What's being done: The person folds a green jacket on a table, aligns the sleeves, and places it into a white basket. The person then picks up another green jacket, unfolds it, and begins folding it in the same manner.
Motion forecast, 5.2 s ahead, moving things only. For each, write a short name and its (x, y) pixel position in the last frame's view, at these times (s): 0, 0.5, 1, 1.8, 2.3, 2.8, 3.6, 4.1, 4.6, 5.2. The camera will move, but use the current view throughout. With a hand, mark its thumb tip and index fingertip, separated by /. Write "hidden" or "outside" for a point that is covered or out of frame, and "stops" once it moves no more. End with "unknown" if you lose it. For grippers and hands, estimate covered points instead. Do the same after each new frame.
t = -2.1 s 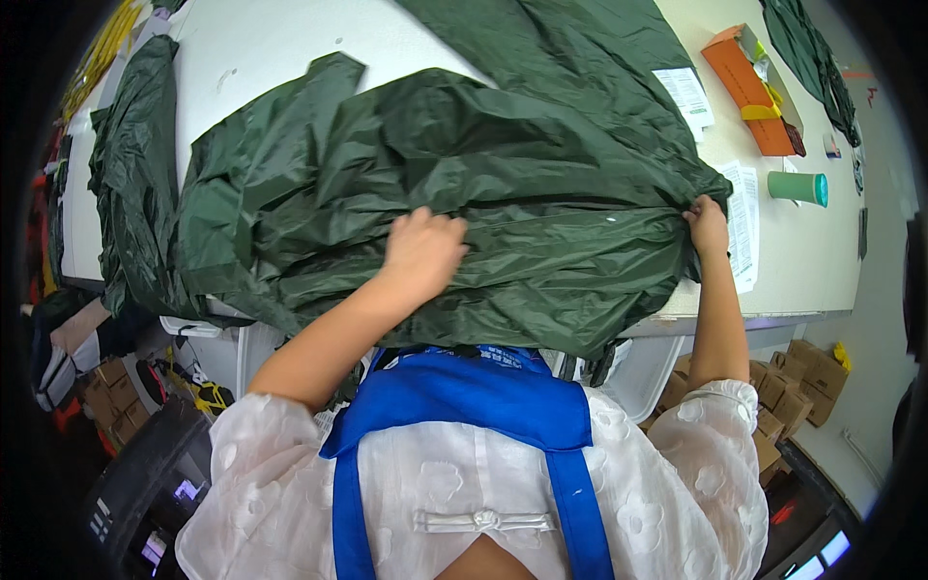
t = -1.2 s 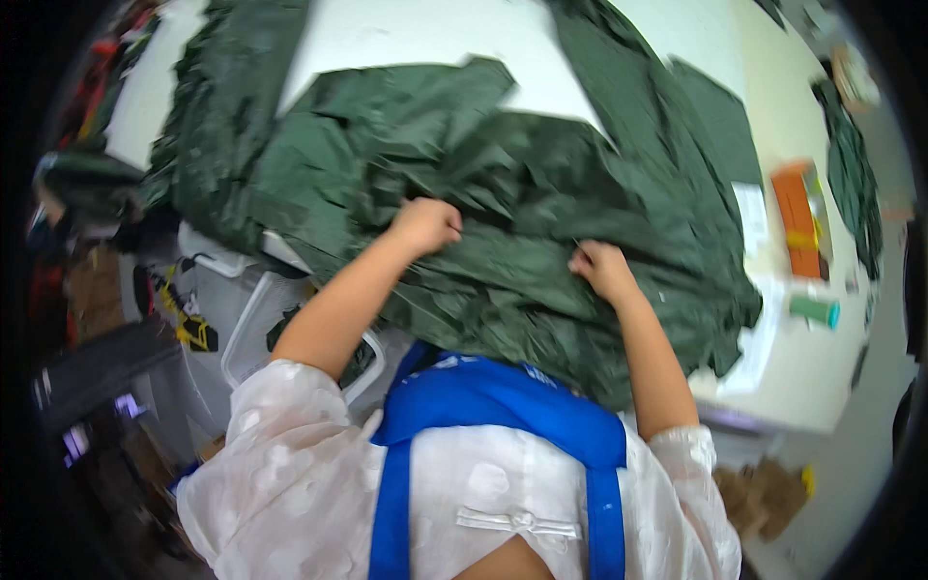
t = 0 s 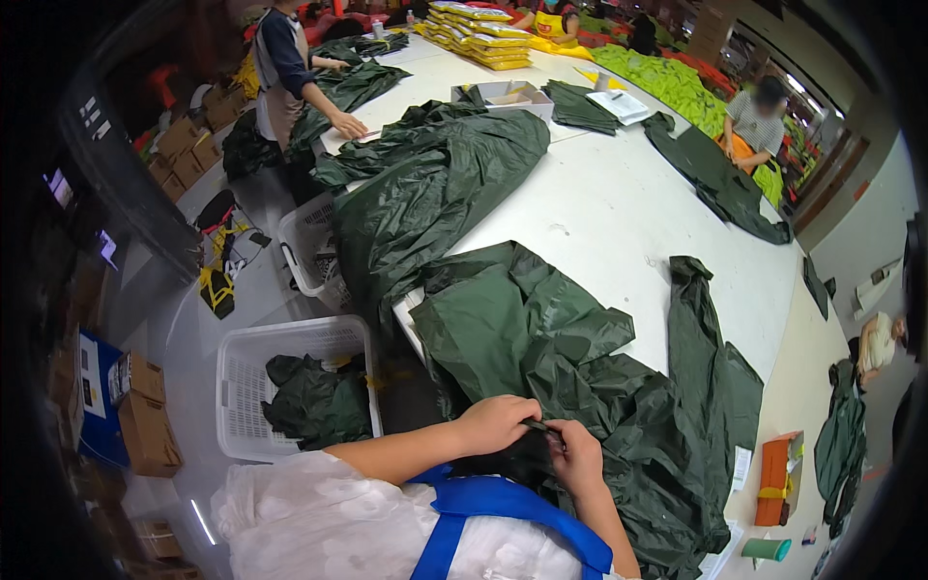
dark green rain jacket: (587, 406) (589, 404) (578, 407) (583, 406) (577, 406) (579, 399) (573, 422) (578, 438) (571, 414) (520, 435)
small metal thread snips: hidden (527, 441) (515, 453) (526, 457) (554, 452) (555, 456) hidden hidden hidden hidden
left hand: (522, 425)/(532, 414) (505, 435)/(508, 428) (468, 433)/(474, 425) (518, 371)/(529, 362) (530, 407)/(542, 383) (522, 432)/(539, 413) (515, 303)/(516, 279) (535, 280)/(534, 267) (334, 263)/(347, 259) (410, 338)/(398, 321)
right hand: (552, 443)/(553, 424) (531, 445)/(530, 419) (526, 454)/(515, 437) (529, 453)/(524, 434) (542, 434)/(547, 427) (536, 442)/(543, 438) (690, 487)/(694, 486) (712, 439)/(717, 440) (767, 425)/(763, 419) (767, 537)/(758, 541)

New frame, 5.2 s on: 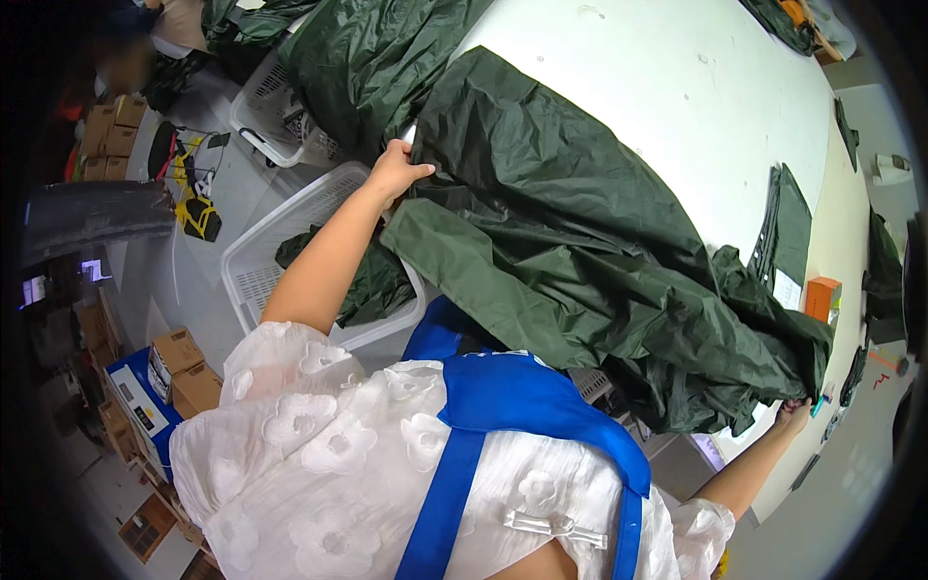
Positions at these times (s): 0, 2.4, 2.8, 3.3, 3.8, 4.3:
dark green rain jacket: (580, 254) hidden (701, 127) (682, 168) (665, 194) (680, 187)

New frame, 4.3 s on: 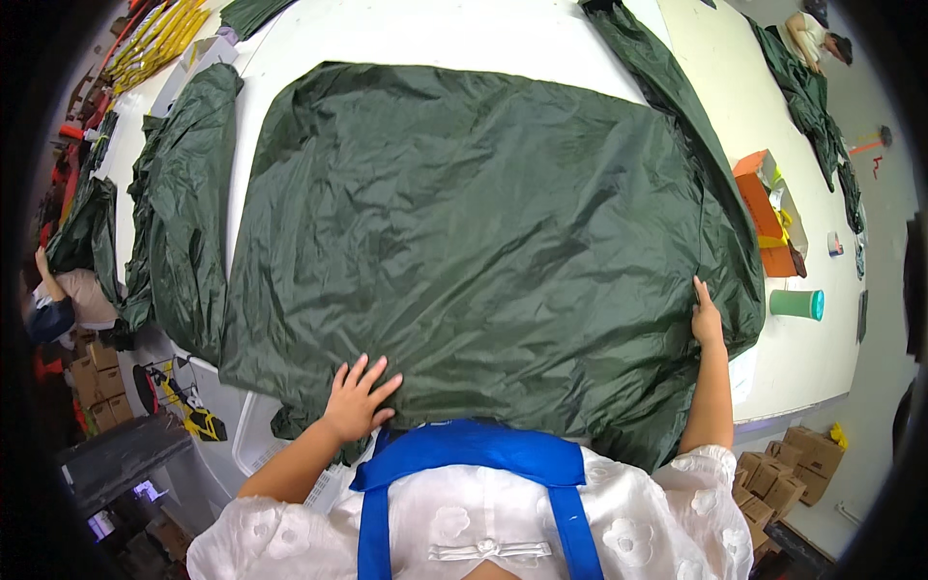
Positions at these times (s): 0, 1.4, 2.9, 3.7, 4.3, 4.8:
dark green rain jacket: (486, 239) (387, 239) (522, 254) (448, 249) (528, 296) (550, 308)
left hand: (390, 414)/(398, 380) (80, 261)/(105, 223) (348, 262)/(342, 227) (261, 289)/(242, 267) (513, 476)/(522, 449) (560, 499)/(560, 483)
right hand: (698, 303)/(696, 278) (676, 182)/(675, 163) (689, 338)/(699, 320) (655, 388)/(667, 369) (675, 445)/(689, 429) (718, 379)/(714, 372)

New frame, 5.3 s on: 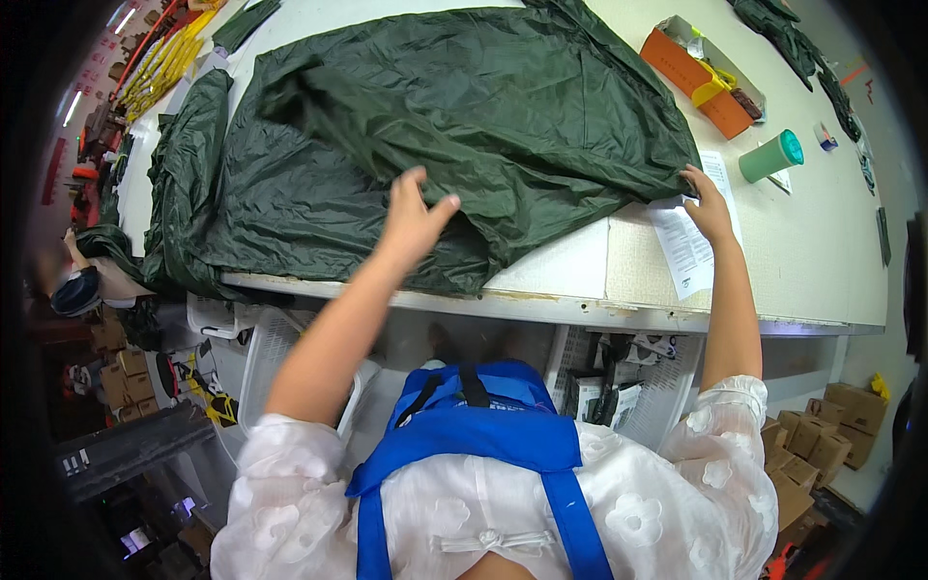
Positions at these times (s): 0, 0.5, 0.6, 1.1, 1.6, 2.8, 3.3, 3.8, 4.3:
dark green rain jacket: (457, 138) (459, 146) (446, 163) (409, 165) (349, 169) (340, 166) (334, 178) (318, 183) (318, 177)
small metal thread snips: hidden hidden hidden hidden (369, 187) (343, 171) (340, 183) hidden hidden
left hand: (450, 193)/(427, 165) (500, 272)/(498, 270) (516, 301)/(516, 300) (313, 201)/(304, 193) (292, 245)/(286, 241) (280, 223)/(278, 183) (284, 241)/(289, 242) (301, 240)/(301, 244) (287, 230)/(290, 233)
right hand: (694, 201)/(686, 175) (684, 163)/(691, 165) (675, 168)/(682, 162) (577, 208)/(581, 185) (354, 192)/(356, 189) (326, 197)/(327, 182) (327, 187)/(322, 168) (314, 244)/(299, 237) (309, 202)/(316, 209)

